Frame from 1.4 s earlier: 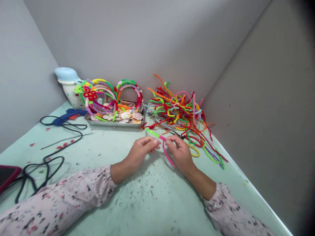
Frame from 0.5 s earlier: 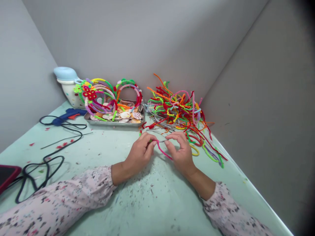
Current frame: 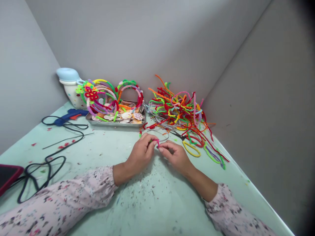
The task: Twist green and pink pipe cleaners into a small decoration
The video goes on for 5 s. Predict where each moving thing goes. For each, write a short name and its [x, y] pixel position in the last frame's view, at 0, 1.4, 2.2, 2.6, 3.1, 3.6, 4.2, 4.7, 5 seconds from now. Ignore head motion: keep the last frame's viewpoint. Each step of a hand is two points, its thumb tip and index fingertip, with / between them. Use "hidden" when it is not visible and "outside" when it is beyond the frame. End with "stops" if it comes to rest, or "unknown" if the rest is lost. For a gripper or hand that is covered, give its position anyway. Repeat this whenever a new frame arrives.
green and pink pipe cleaner piece on a thin wire: [157, 142] [160, 148] [162, 147] [162, 148] [162, 148] [161, 146] [160, 148] [159, 144] [160, 144]
left hand: [156, 141]/[158, 142] [159, 146]/[159, 146] [159, 146]/[160, 147] [159, 146]/[160, 148] [160, 148]/[160, 150] [158, 146]/[158, 147] [160, 151]/[159, 148] [158, 146]/[156, 145] [158, 145]/[158, 144]
right hand: [160, 148]/[158, 148] [163, 149]/[161, 146] [163, 149]/[163, 148] [162, 150]/[163, 148] [162, 150]/[163, 149] [163, 148]/[163, 147] [164, 146]/[164, 151] [163, 148]/[164, 146] [163, 147]/[162, 144]

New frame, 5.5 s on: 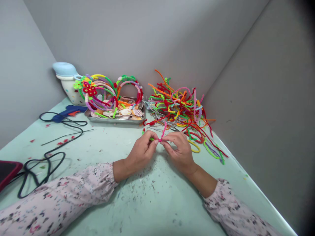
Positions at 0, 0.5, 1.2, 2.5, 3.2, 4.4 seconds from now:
right hand: [163, 143]/[162, 139] [163, 142]/[162, 140] [163, 142]/[163, 140] [165, 142]/[163, 146] stops

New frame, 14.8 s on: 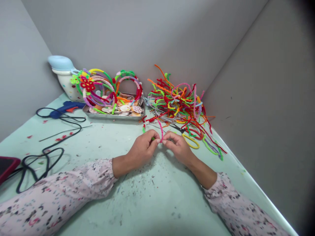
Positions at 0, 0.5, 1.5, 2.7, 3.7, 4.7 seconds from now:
right hand: [163, 141]/[163, 143] [161, 141]/[161, 139] stops

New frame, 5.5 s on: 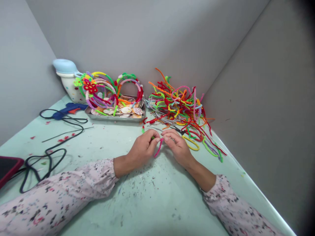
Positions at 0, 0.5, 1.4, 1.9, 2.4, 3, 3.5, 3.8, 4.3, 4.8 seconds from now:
green and pink pipe cleaner piece on a thin wire: [161, 140] [159, 140] [159, 139] [159, 140] [159, 137] [158, 133] [159, 136] [159, 137] [158, 136] [160, 139]
left hand: [159, 138]/[160, 141] [158, 138]/[160, 142] [157, 138]/[160, 138] [157, 140]/[158, 144] [157, 136]/[160, 136] [154, 133]/[156, 135] [157, 136]/[160, 138] [156, 135]/[160, 137] [156, 134]/[158, 138] [158, 138]/[159, 138]
right hand: [165, 138]/[162, 140] [164, 139]/[163, 140] [165, 137]/[163, 139] [164, 139]/[162, 139] [166, 136]/[164, 138] [166, 137]/[163, 139] [160, 141]/[158, 143] [162, 140]/[161, 145] [167, 136]/[166, 132] [162, 141]/[162, 137]

